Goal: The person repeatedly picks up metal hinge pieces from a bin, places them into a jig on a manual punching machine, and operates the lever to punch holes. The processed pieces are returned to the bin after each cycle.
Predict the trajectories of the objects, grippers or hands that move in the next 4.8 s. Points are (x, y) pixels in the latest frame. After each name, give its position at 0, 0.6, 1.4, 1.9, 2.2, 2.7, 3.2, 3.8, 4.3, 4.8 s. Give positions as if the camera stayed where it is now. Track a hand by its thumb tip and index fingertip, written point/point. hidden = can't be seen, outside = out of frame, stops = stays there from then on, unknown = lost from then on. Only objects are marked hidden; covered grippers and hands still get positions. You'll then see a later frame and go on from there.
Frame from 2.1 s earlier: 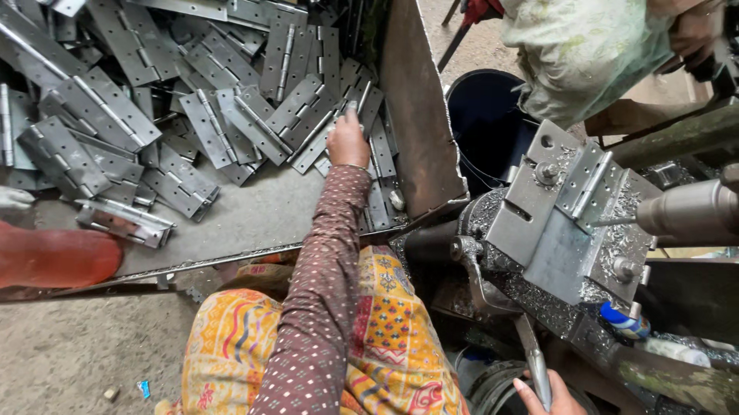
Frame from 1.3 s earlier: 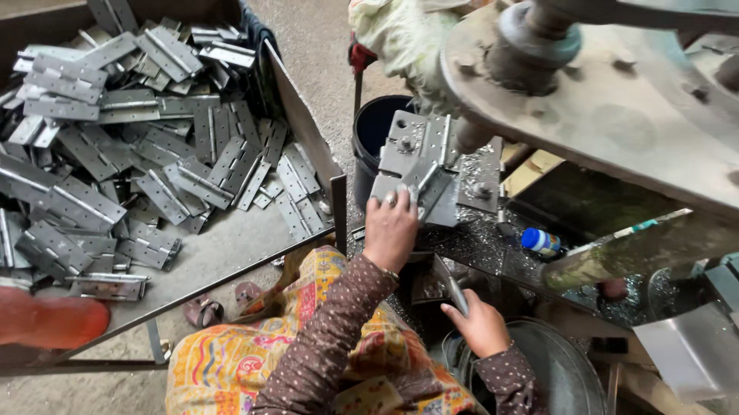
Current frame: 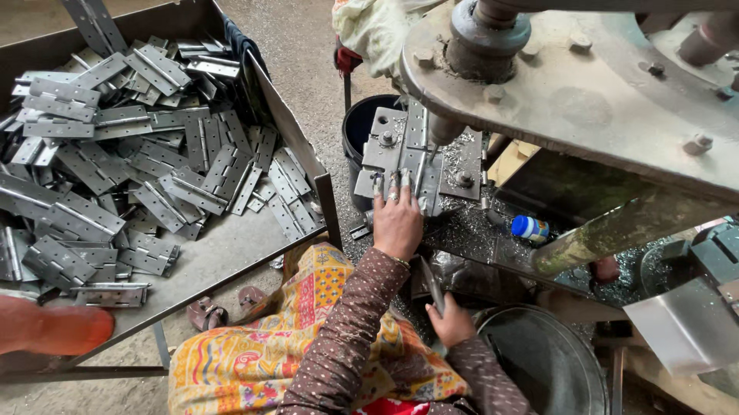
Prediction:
steel hinge: (417, 180) (418, 180) (415, 166) (421, 157) (421, 155) (423, 143) (421, 206) (392, 186) (419, 195) (415, 185)
left hand: (412, 207)/(408, 195) (414, 208)/(407, 197) (411, 191)/(404, 183) (417, 186)/(413, 183) (414, 187)/(411, 183) (415, 171)/(412, 170) (416, 235)/(414, 219) (428, 197)/(423, 190) (418, 219)/(409, 205) (415, 206)/(409, 192)

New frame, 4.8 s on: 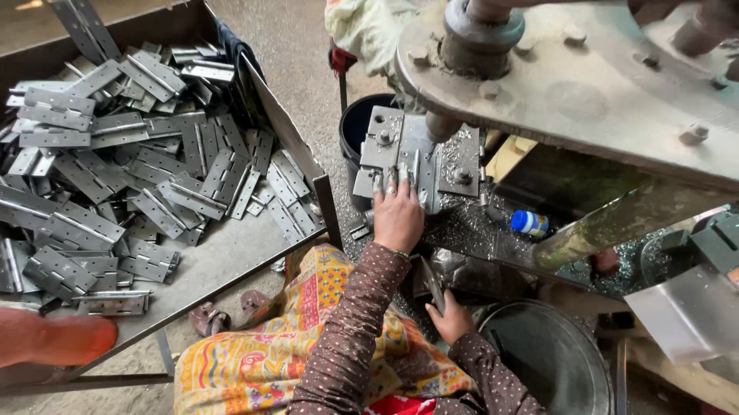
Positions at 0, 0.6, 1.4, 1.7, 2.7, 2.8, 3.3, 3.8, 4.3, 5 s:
metal lever handle: (432, 285) (434, 282) (440, 286) (428, 288) (445, 283) (456, 281) (476, 270) (471, 274) (449, 275) (450, 275)
steel hinge: (416, 180) (420, 174) (419, 165) (420, 150) (429, 134) stops
steel hinge: (226, 175) (226, 175) (226, 175) (226, 175) (226, 175) (226, 175) (222, 160) (231, 165) (244, 169) (319, 177)
left hand: (416, 200)/(409, 187) (417, 204)/(409, 193) (412, 192)/(406, 183) (414, 179)/(410, 165) (407, 200)/(404, 181) (352, 206)/(346, 189) (225, 168)/(206, 151) (236, 176)/(226, 175) (268, 192)/(247, 187) (336, 200)/(333, 186)
right hand: (429, 303)/(441, 299) (428, 303)/(440, 298) (436, 303)/(450, 299) (426, 302)/(439, 300) (435, 306)/(447, 301) (449, 303)/(463, 302) (465, 291)/(476, 287) (462, 297)/(472, 293) (442, 295)/(456, 294) (443, 295)/(458, 291)

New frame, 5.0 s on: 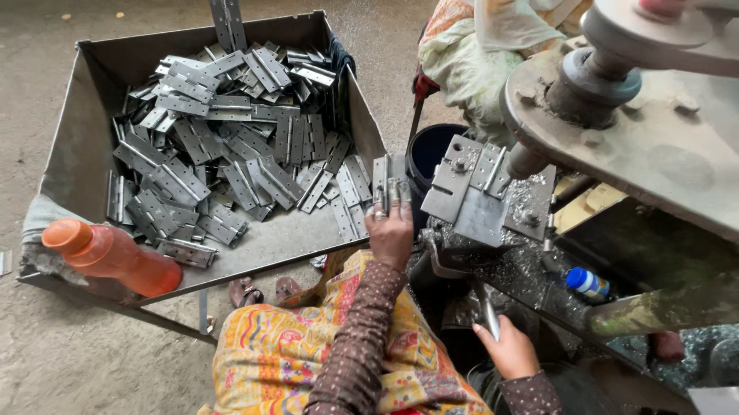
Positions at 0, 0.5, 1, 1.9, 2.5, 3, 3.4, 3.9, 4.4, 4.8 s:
metal lever handle: (487, 309) (480, 308) (481, 306) (472, 315) (471, 313) (479, 303) (466, 315) (459, 316) (482, 306) (482, 308)
steel hinge: (493, 169) (493, 169) (491, 162) (490, 157) (490, 145) hidden hidden hidden hidden hidden
steel hinge: (389, 184) (470, 218) (480, 210) (479, 207) (483, 187) (489, 182) (491, 176) (489, 165) (485, 212) (484, 217)
left hand: (397, 209)/(396, 196) (471, 258)/(477, 227) (473, 228)/(469, 217) (469, 231)/(465, 221) (475, 212)/(469, 205) (475, 214)/(469, 209) (475, 211)/(471, 205) (477, 194)/(471, 196) (470, 244)/(470, 235) (482, 229)/(484, 223)
right hand: (476, 327)/(491, 328) (471, 327)/(489, 329) (474, 325)/(492, 325) (465, 332)/(481, 329) (464, 328)/(481, 324) (470, 330)/(488, 332) (457, 331)/(471, 330) (454, 332)/(467, 334) (480, 319)/(498, 311) (478, 323)/(497, 314)

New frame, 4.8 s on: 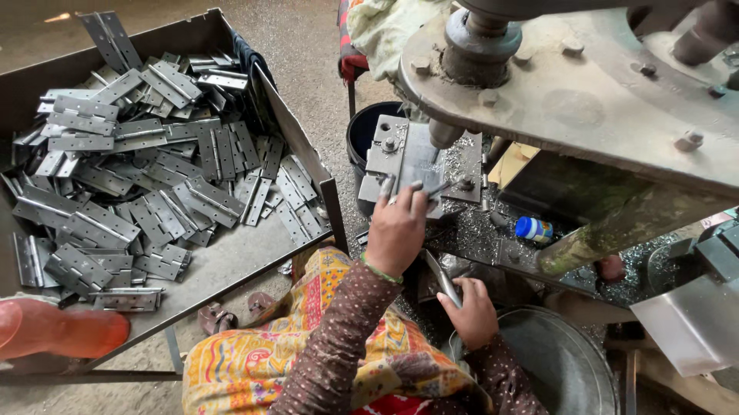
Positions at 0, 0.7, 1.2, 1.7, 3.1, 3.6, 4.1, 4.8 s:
metal lever handle: (442, 279) (442, 280) (436, 284) (431, 288) (436, 292) (460, 269) (468, 265) (435, 264)
steel hinge: (416, 194) (422, 195) (423, 179) (419, 167) (428, 143) stops
steel hinge: (210, 202) (210, 202) (210, 202) (210, 202) (210, 202) (210, 202) (205, 187) (229, 199)
left hand: (420, 205)/(421, 199) (425, 216)/(414, 197) (418, 207)/(409, 195) (415, 190)/(410, 179) (419, 168)/(416, 168) (301, 222)/(290, 202) (234, 187)/(198, 181) (224, 207)/(206, 196)
right hand: (441, 294)/(457, 281) (439, 297)/(458, 286) (429, 304)/(442, 300) (430, 302)/(444, 297) (429, 305)/(443, 303) (465, 284)/(480, 272) (466, 270)/(477, 259) (435, 275)/(447, 266)

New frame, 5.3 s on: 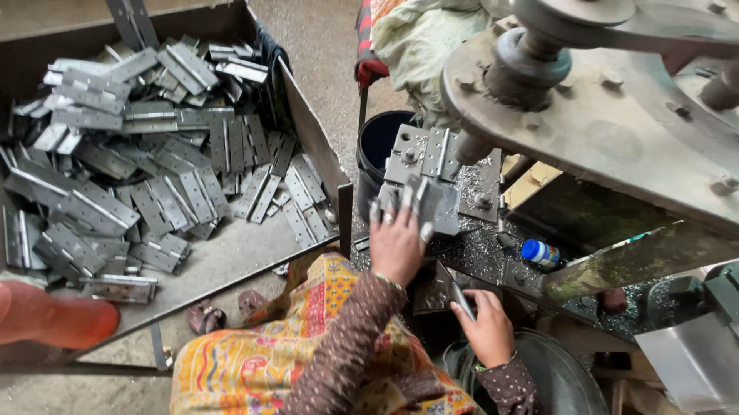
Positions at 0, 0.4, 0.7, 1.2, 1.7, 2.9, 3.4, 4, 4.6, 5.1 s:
metal lever handle: (457, 295) (451, 294) (438, 306) (446, 294) (450, 292) (444, 305) (454, 293) (457, 291) (434, 301) (444, 300)
steel hinge: (441, 154) (442, 146) (443, 145) (442, 131) hidden hidden hidden hidden hidden hidden
steel hinge: (416, 204) (436, 199) (438, 198) (438, 177) (441, 174) (440, 158) (448, 228) (421, 183) (434, 195) (436, 178)
left hand: (430, 224)/(413, 206) (433, 215)/(427, 204) (439, 221)/(427, 211) (433, 203)/(427, 191) (431, 206)/(428, 198) (432, 187)/(429, 186) (440, 246)/(442, 234) (433, 213)/(415, 200) (434, 221)/(425, 207) (433, 203)/(430, 190)
right hand: (455, 304)/(468, 294) (449, 312)/(465, 299) (433, 319)/(445, 319) (442, 312)/(455, 311) (448, 319)/(468, 309) (439, 323)/(460, 310) (460, 303)/(474, 292) (460, 303)/(473, 293) (432, 315)/(446, 305) (441, 314)/(454, 313)

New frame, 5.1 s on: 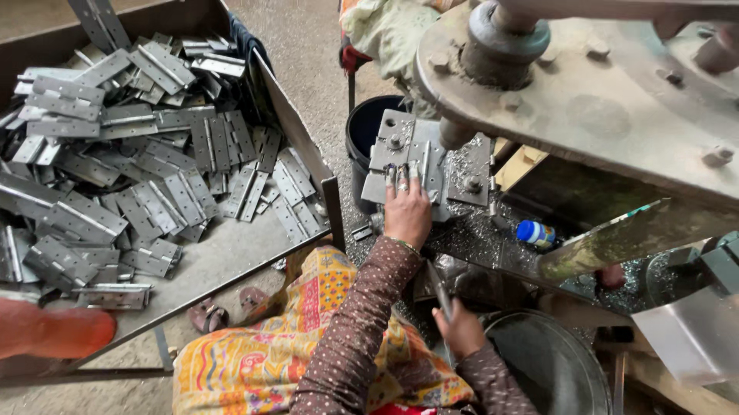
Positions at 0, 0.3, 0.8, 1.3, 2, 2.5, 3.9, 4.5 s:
metal lever handle: (440, 293) (433, 295) (441, 289) (433, 295) (435, 295) (464, 281) (464, 272) (451, 283)
steel hinge: (423, 171) (424, 172) (431, 151) (430, 157) (426, 142) stops
steel hinge: (191, 197) (191, 197) (191, 197) (191, 197) (191, 197) (191, 197) (218, 194) (406, 196)
left hand: (420, 196)/(416, 183) (418, 203)/(417, 192) (422, 188)/(421, 182) (422, 193)/(422, 190) (419, 176)/(417, 177) (356, 221)/(352, 201) (226, 214)/(214, 209) (411, 223)/(398, 190)
right hand: (437, 308)/(451, 305) (433, 314)/(447, 309) (433, 311)/(447, 309) (433, 312)/(445, 311) (431, 311)/(442, 311) (463, 307)/(471, 298) (463, 286)/(474, 276) (450, 296)/(461, 283)

